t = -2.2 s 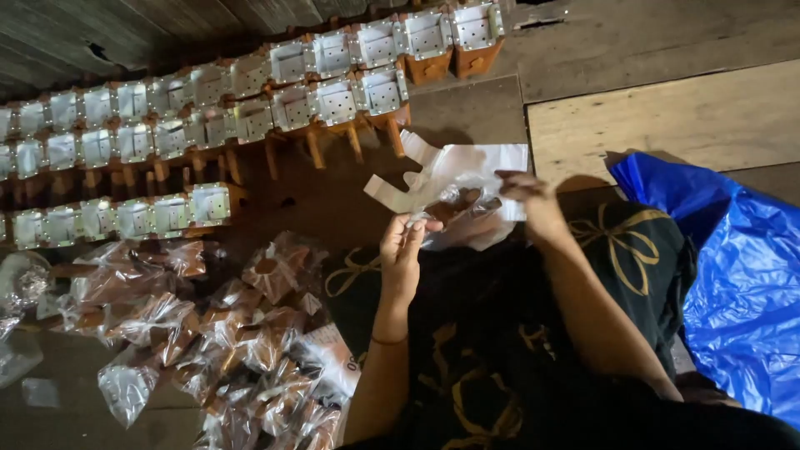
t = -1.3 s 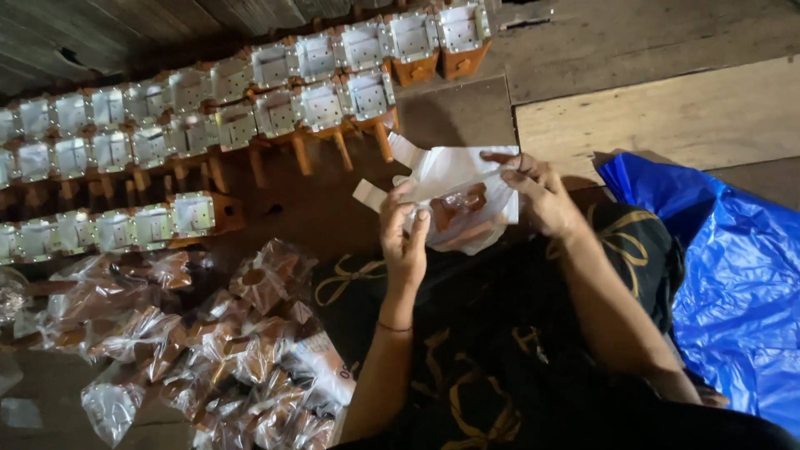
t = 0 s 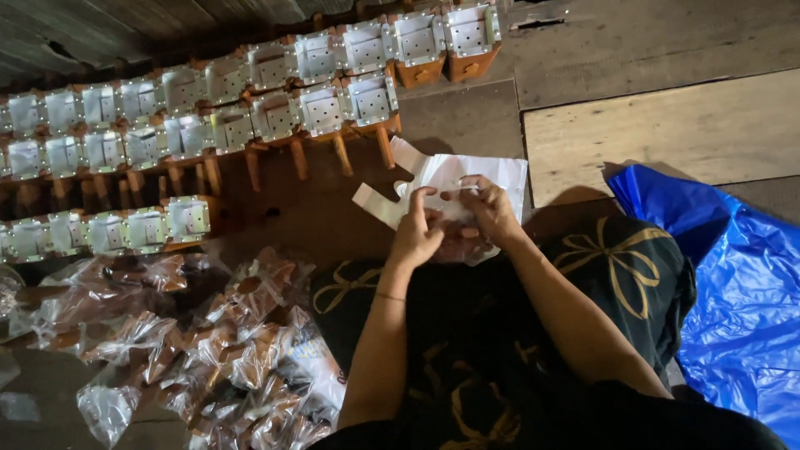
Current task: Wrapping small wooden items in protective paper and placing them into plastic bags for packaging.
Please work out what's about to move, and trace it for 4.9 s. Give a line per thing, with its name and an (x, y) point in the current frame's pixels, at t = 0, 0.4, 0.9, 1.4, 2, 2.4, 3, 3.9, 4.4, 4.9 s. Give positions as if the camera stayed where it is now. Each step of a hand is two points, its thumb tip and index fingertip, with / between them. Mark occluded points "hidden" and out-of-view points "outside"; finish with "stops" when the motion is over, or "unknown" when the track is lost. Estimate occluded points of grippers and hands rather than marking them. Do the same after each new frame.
small brown wooden grater with metal top: (458, 238) (457, 242) (452, 239) (451, 240) (458, 236) (461, 234) (460, 235) (458, 227) (454, 238) (158, 404)
clear plastic bag with handles: (459, 241) (456, 245) (451, 240) (451, 237) (460, 238) (461, 238) (459, 239) (458, 230) (457, 241) (156, 402)
left hand: (441, 226)/(435, 192) (443, 219)/(431, 197) (437, 214)/(440, 213) (409, 229)/(407, 228) (452, 212)/(451, 201) (450, 212)/(446, 184) (438, 209)/(437, 191) (435, 202)/(430, 195) (455, 225)/(448, 211) (154, 408)/(134, 412)
right hand: (456, 194)/(450, 183) (454, 230)/(454, 219) (450, 227)/(450, 214) (490, 227)/(492, 225) (458, 193)/(467, 193) (445, 201)/(440, 199) (450, 218)/(448, 214) (475, 206)/(476, 192) unknown

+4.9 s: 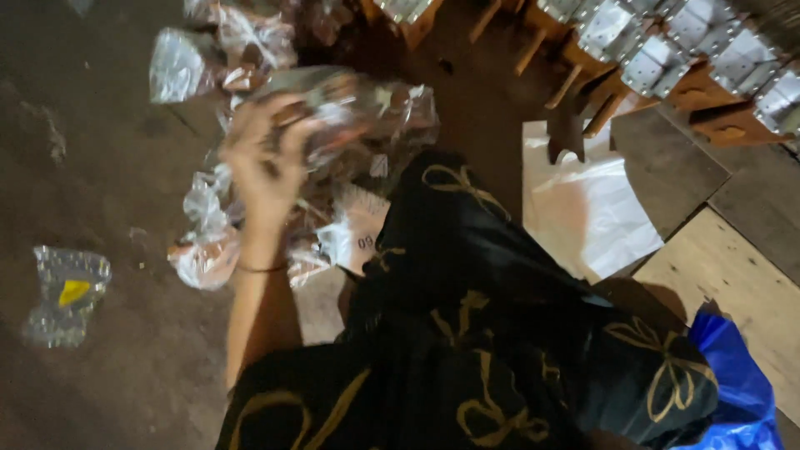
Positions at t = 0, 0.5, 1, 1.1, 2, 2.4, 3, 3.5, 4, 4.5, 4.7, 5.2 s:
small brown wooden grater with metal top: (328, 115) (270, 135) hidden hidden hidden hidden hidden hidden hidden hidden hidden hidden
clear plastic bag with handles: (328, 112) (266, 127) hidden hidden hidden hidden hidden hidden hidden hidden hidden hidden
clear plastic bag with handles: (581, 206) (581, 206) (568, 217) (566, 210) (640, 265) (632, 261) (671, 324) (663, 332) (701, 319) (657, 327) (681, 334) (673, 324)
left hand: (322, 115)/(308, 100) (292, 150)/(273, 148) (387, 156)/(356, 137) (444, 174)/(437, 146) (703, 324)/(784, 294) (662, 306)/(707, 255) (555, 259)/(580, 238) (649, 336)/(670, 319) (619, 286)/(684, 286) (585, 364)/(609, 317) (644, 277)/(687, 286) (642, 294)/(659, 293)

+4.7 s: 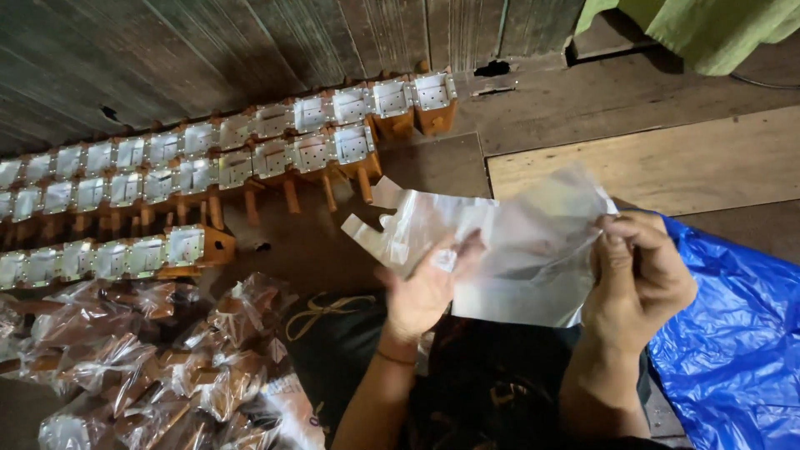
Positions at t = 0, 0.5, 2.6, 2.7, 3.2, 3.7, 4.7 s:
clear plastic bag with handles: (525, 256) (523, 252) (454, 221) (438, 260) (410, 248) (420, 257) (421, 247)
small brown wooden grater with metal top: (434, 100) (434, 100) (434, 100) (434, 100) (437, 100) (531, 187) (544, 232)
left hand: (410, 266)/(458, 237) (453, 266)/(464, 254) (405, 243)/(415, 240) (394, 270)/(399, 263) (405, 295)/(410, 294) (410, 266)/(406, 259) (405, 249)/(410, 210)
right hand: (607, 226)/(607, 227) (601, 207)/(596, 205) (497, 256)/(488, 249) (483, 254)/(483, 244) (460, 115)/(456, 100) (501, 213)/(524, 206) (548, 257)/(569, 235)

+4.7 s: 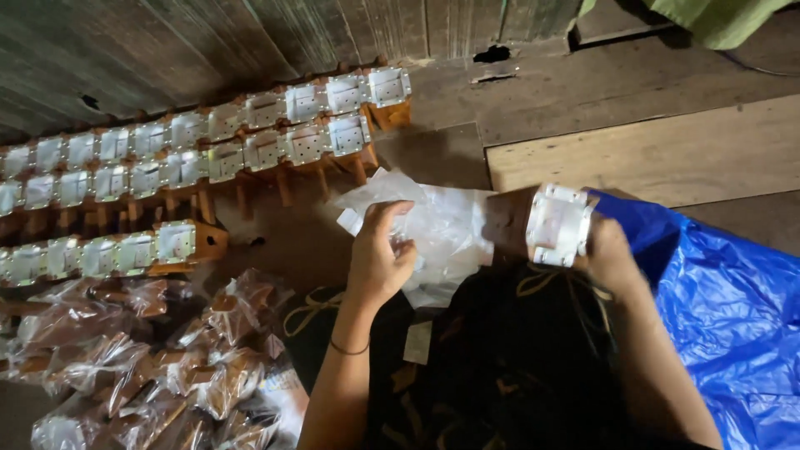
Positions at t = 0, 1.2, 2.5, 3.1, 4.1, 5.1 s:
clear plastic bag with handles: (425, 244) (458, 251) (469, 242) (462, 235) (473, 244) (453, 246)
small brown wooden grater with metal top: (548, 225) (473, 241) (472, 235) (475, 231) (488, 232) (464, 237)
left hand: (408, 246)/(413, 205) (439, 259)/(437, 251) (456, 247)/(432, 242) (427, 218)/(428, 212) (454, 231)/(461, 198) (434, 218)/(449, 193)
right hand: (552, 250)/(573, 227) (500, 245)/(498, 250) (524, 203)/(511, 203) (487, 225)/(492, 212) (454, 208)/(452, 215) (459, 231)/(452, 224)

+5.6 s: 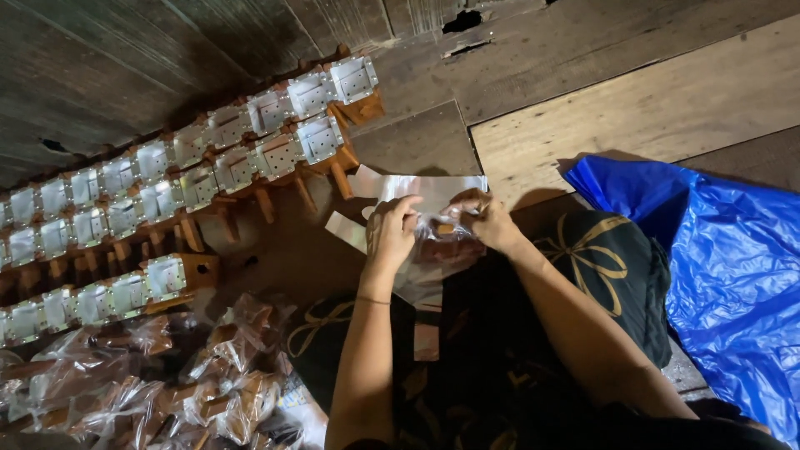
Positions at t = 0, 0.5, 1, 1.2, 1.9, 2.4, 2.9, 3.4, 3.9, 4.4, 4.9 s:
clear plastic bag with handles: (442, 240) (441, 244) (436, 244) (441, 247) (433, 245) (429, 254) (430, 251) (429, 247) (382, 273) outside outside
small brown wooden grater with metal top: (445, 243) (444, 243) (438, 243) (445, 246) (438, 244) (435, 250) (436, 248) (435, 242) (392, 268) outside outside
clear plastic bag with handles: (419, 278) (419, 278) (419, 278) (419, 278) (419, 278) (419, 278) (419, 278) (419, 278) (419, 278) (419, 278) (407, 251)
left hand: (414, 220)/(422, 204) (394, 226)/(398, 228) (410, 219)/(414, 220) (430, 226)/(426, 216) (422, 231)/(420, 202) (421, 227)/(415, 203) (418, 217)/(429, 211) (422, 223)/(419, 199) (400, 247)/(402, 234) outside outside
right hand: (450, 219)/(443, 213) (477, 220)/(477, 215) (439, 208)/(437, 209) (438, 207)/(446, 199) (432, 208)/(432, 193) (438, 222)/(435, 218) (436, 217)/(438, 214) (456, 218)/(453, 210) (480, 190)/(482, 180) (482, 201)/(474, 190) (440, 232)/(458, 198)

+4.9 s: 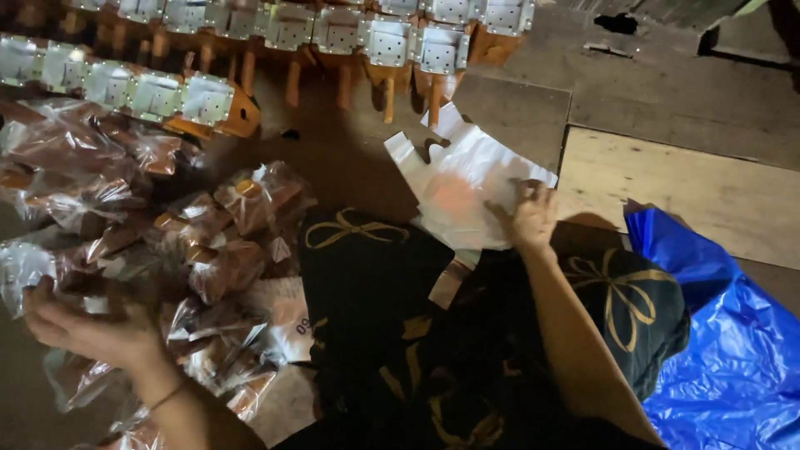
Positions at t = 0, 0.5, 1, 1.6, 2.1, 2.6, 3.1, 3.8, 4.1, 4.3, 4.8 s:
clear plastic bag with handles: (94, 300) (190, 286) stops
small brown wooden grater with metal top: (98, 304) (184, 288) stops
clear plastic bag with handles: (472, 204) (513, 205) (663, 196) (643, 191) (598, 201) (597, 210) (612, 213) (610, 190) (576, 205) (548, 188) (548, 169)
left hand: (107, 291)/(47, 285) (460, 234)/(405, 160) (505, 152)/(530, 141) (468, 172)/(524, 172) (517, 158)/(522, 178) (538, 203)/(537, 193) (552, 193)/(538, 180) (510, 158)/(522, 156) (499, 177)/(514, 165) (445, 177)/(448, 163) (477, 220)/(476, 223)
right hand: (492, 205)/(523, 183) (538, 203)/(551, 179) (664, 185)/(675, 181) (671, 174)/(678, 172) (581, 181)/(589, 171) (548, 192)/(550, 193) (568, 194)/(567, 196) (566, 192)/(605, 177) (552, 198)/(558, 202) (573, 192)/(564, 195) (558, 211)/(554, 193)

